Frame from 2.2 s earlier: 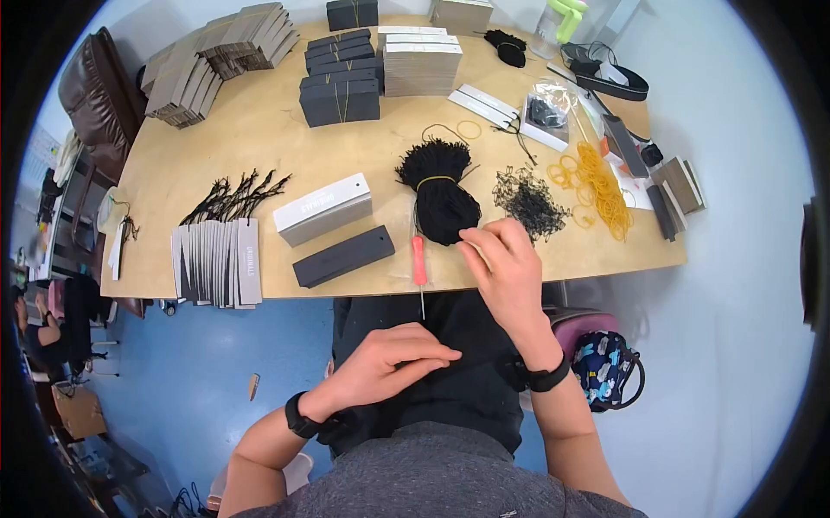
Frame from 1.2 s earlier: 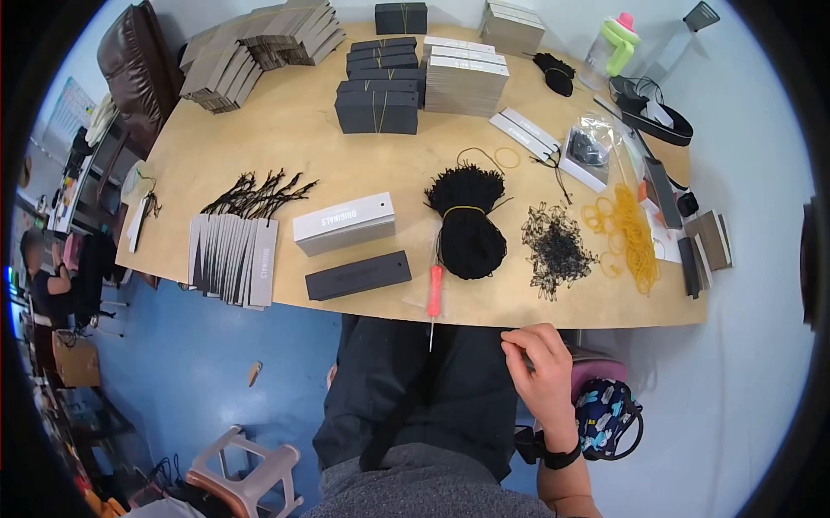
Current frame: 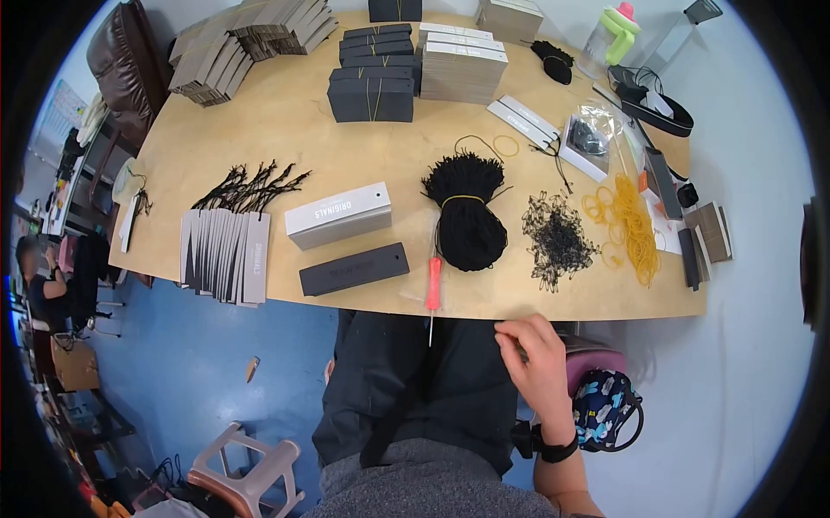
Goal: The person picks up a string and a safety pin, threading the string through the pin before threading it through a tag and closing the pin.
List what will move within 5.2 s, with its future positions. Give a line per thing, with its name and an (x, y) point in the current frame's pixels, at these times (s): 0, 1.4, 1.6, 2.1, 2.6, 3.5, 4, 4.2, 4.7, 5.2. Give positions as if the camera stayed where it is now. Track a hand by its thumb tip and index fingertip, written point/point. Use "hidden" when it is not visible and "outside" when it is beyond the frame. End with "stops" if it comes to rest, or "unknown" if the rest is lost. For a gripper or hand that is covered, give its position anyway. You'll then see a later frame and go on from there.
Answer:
black string: hidden (454, 333) (449, 343) (426, 369) (445, 361) (450, 353) (447, 340) (442, 341) (439, 346) (437, 346)
small black safety pin: hidden hidden hidden hidden hidden (561, 286) (464, 343) (453, 342) (442, 347) (443, 349)
left hand: (298, 456)/(301, 458) (443, 326)/(457, 336) (436, 338)/(448, 348) (403, 329)/(420, 335) (437, 360)/(448, 369) (444, 354)/(446, 351) (439, 342)/(442, 337) (434, 346)/(436, 339) stops
right hand: (501, 338)/(504, 328) (447, 396)/(456, 382) (474, 363)/(491, 343) (452, 403)/(464, 398) (453, 369)/(461, 358) (562, 293)/(566, 295) (472, 339)/(465, 349) (458, 340)/(451, 356) (446, 348)/(442, 366) (447, 350)/(443, 364)

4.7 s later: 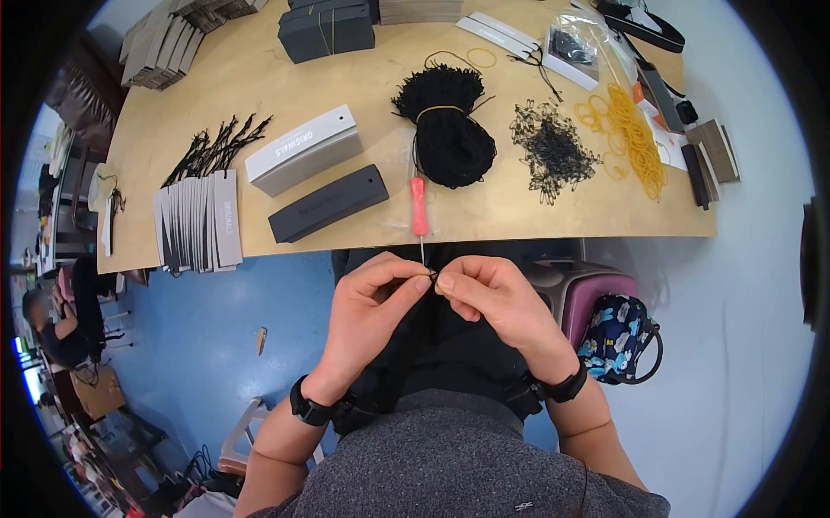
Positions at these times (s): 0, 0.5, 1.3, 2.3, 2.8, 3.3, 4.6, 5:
black string: (432, 276) (430, 276) (427, 280) (418, 291) (432, 293) (423, 306) (422, 293) (435, 303)
small black safety pin: (436, 276) (436, 278) (431, 281) (419, 286) (430, 293) hidden (422, 291) (411, 290)
left hand: (425, 282)/(430, 275) (423, 282)/(425, 273) (420, 287)/(424, 282) (396, 287)/(410, 277) (423, 297)/(425, 287) (416, 300)/(424, 292) (413, 297)/(417, 285) (418, 308)/(436, 297)
right hand: (439, 277)/(438, 298) (441, 278)/(439, 296) (435, 282)/(432, 296) (433, 294)/(440, 289) (440, 305)/(445, 288) (438, 307)/(429, 293) (428, 299)/(438, 289) (446, 301)/(447, 301)

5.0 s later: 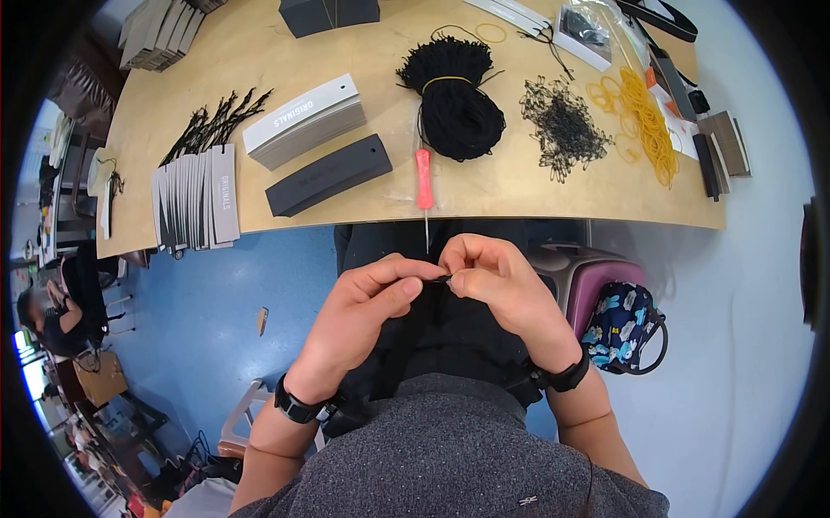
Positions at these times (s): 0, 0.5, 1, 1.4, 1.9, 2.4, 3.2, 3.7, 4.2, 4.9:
black string: (440, 280) (449, 255) (431, 267) (434, 277) (436, 284) (431, 285) (425, 288) (433, 288) (442, 287) (449, 299)
light gray ORIGINALS tag: (301, 111) (301, 111) (301, 111) (301, 111) (306, 104) (314, 154) (291, 114) (300, 103) (295, 98) (320, 177)
left hand: (421, 285)/(440, 274) (386, 271)/(390, 263) (384, 231)/(388, 215) (316, 102)/(313, 78) (316, 125)/(322, 92) (260, 198)/(266, 175) (231, 137)/(230, 133) (311, 110)/(306, 74) (309, 122)/(300, 84) (325, 191)/(316, 154)
right hand: (451, 279)/(452, 279) (506, 252)/(513, 244) (442, 269)/(445, 268) (449, 286)/(455, 284) (448, 292)/(456, 291) unknown

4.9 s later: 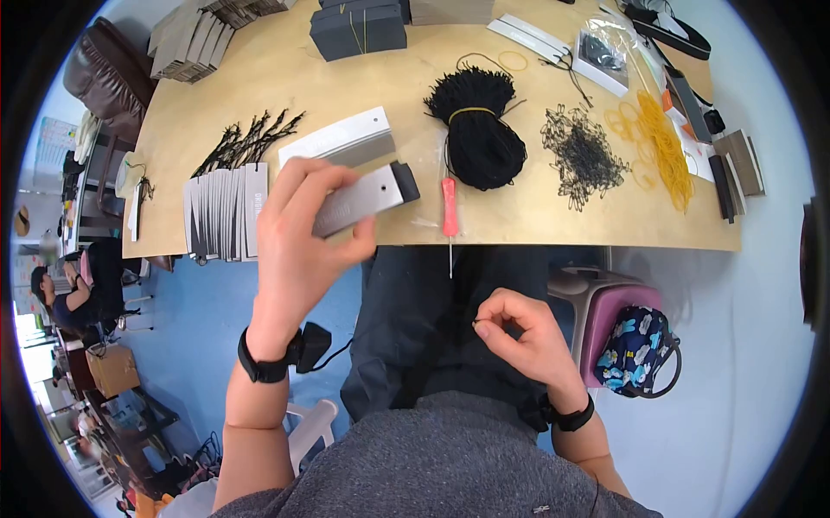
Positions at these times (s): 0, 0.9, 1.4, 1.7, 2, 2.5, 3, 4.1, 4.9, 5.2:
black string: (468, 321) (461, 291) (472, 300) (461, 280) (464, 296) (462, 287) (435, 310) (437, 320) (217, 105) (239, 121)
light gray ORIGINALS tag: (353, 203) (437, 267) (439, 276) (435, 264) (437, 267) (435, 280) (417, 307) (423, 316) (209, 177) (259, 196)
left hand: (357, 217)/(349, 182) (441, 281)/(439, 248) (432, 280)/(442, 268) (436, 268)/(445, 256) (439, 272)/(447, 260) (437, 283)/(446, 276) (422, 314)/(433, 296) (429, 318)/(441, 304) (220, 153)/(215, 116) (254, 191)/(251, 158)
right hand: (478, 326)/(483, 325) (471, 309)/(478, 304) (486, 311)/(494, 307) (477, 288)/(485, 286) (476, 308)/(485, 306) (472, 300)/(480, 296) (472, 296)/(468, 285) (442, 335)/(444, 321) (454, 364)/(437, 350) (485, 362)/(471, 351)

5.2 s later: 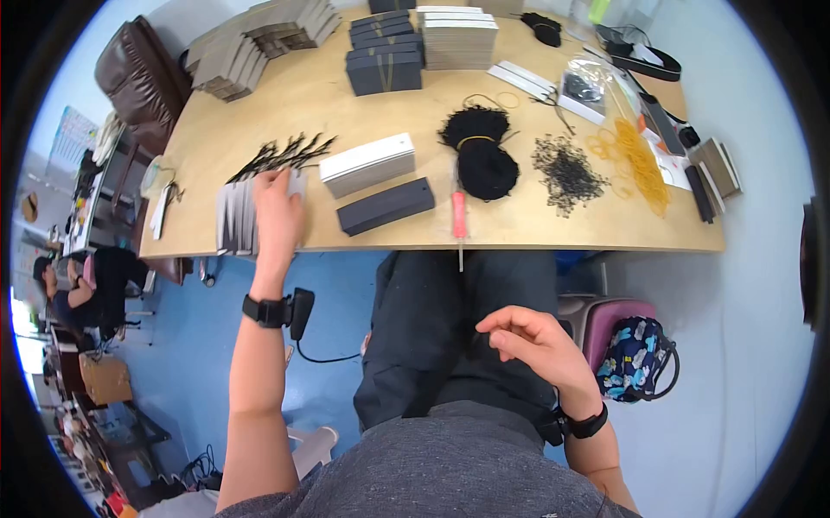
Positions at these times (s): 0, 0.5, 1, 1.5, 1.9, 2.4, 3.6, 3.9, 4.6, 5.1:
black string: (290, 132) (311, 161) (311, 161) (311, 161) (311, 161) hidden hidden hidden hidden hidden
black string: hidden hidden (487, 229) (501, 234) (489, 268) (483, 266) (479, 272) (482, 265) (479, 265) (475, 278)
small black safety pin: hidden hidden hidden hidden hidden hidden (586, 204) (590, 203) (484, 264) (476, 279)
left hand: (289, 198)/(289, 169) (366, 256)/(378, 236) (482, 215)/(500, 223) (495, 248)/(506, 261) (480, 278)/(489, 286) (475, 260)/(489, 261) (471, 270)/(474, 273) (475, 264)/(478, 265) (472, 264)/(477, 265) (467, 275)/(471, 278)
right hand: (494, 334)/(481, 329) (499, 195)/(501, 184) (483, 304)/(490, 295) (529, 241)/(527, 227) (502, 254)/(496, 246) (486, 280)/(485, 261) (590, 210)/(595, 208) (594, 207)/(598, 206) (492, 258)/(485, 278) (488, 277)/(489, 264)

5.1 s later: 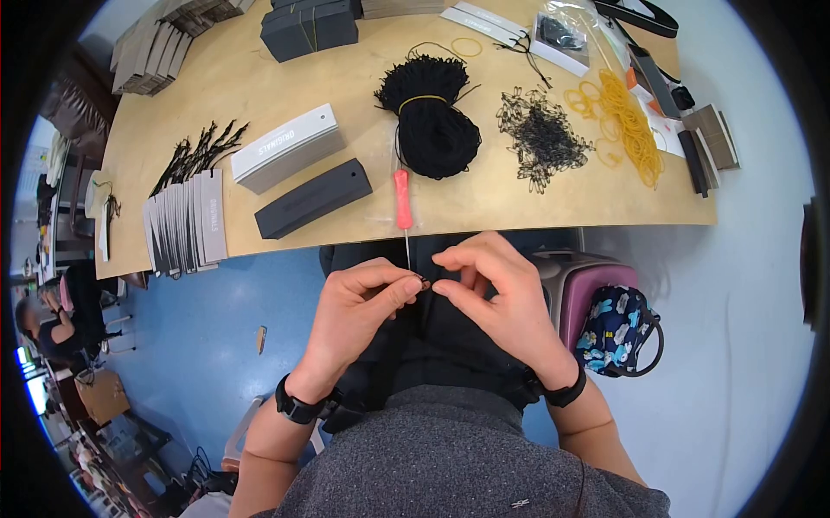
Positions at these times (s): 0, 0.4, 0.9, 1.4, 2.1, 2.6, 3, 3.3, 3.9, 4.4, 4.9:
black string: (425, 284) (427, 295) (421, 283) (422, 285) (415, 277) (416, 276) (434, 281) (438, 263) (420, 271) (423, 289) (421, 298)
small black safety pin: (427, 285) (427, 293) (420, 282) (416, 282) hidden hidden hidden (391, 276) hidden hidden hidden
light gray ORIGINALS tag: (284, 141) (284, 141) (284, 141) (284, 141) (284, 141) (284, 141) (284, 141) (284, 141) (284, 141) (306, 176) (312, 183)
left hand: (415, 283)/(421, 283) (420, 293)/(425, 294) (409, 284)/(413, 269) (406, 278)/(414, 282) (400, 283)/(403, 281) (409, 282)/(414, 277) (408, 291)/(420, 281) (380, 281)/(386, 275) (307, 151)/(298, 109) (309, 188)/(302, 148) (319, 195)/(311, 163)
right hand: (440, 287)/(441, 269) (440, 299)/(443, 289) (431, 292)/(441, 286) (433, 302)/(433, 281) (424, 287)/(427, 271) (426, 284)/(433, 276) (448, 283)/(453, 276) (492, 257)/(497, 252) (433, 273)/(435, 267) (436, 293)/(439, 287) (439, 301)/(440, 294)

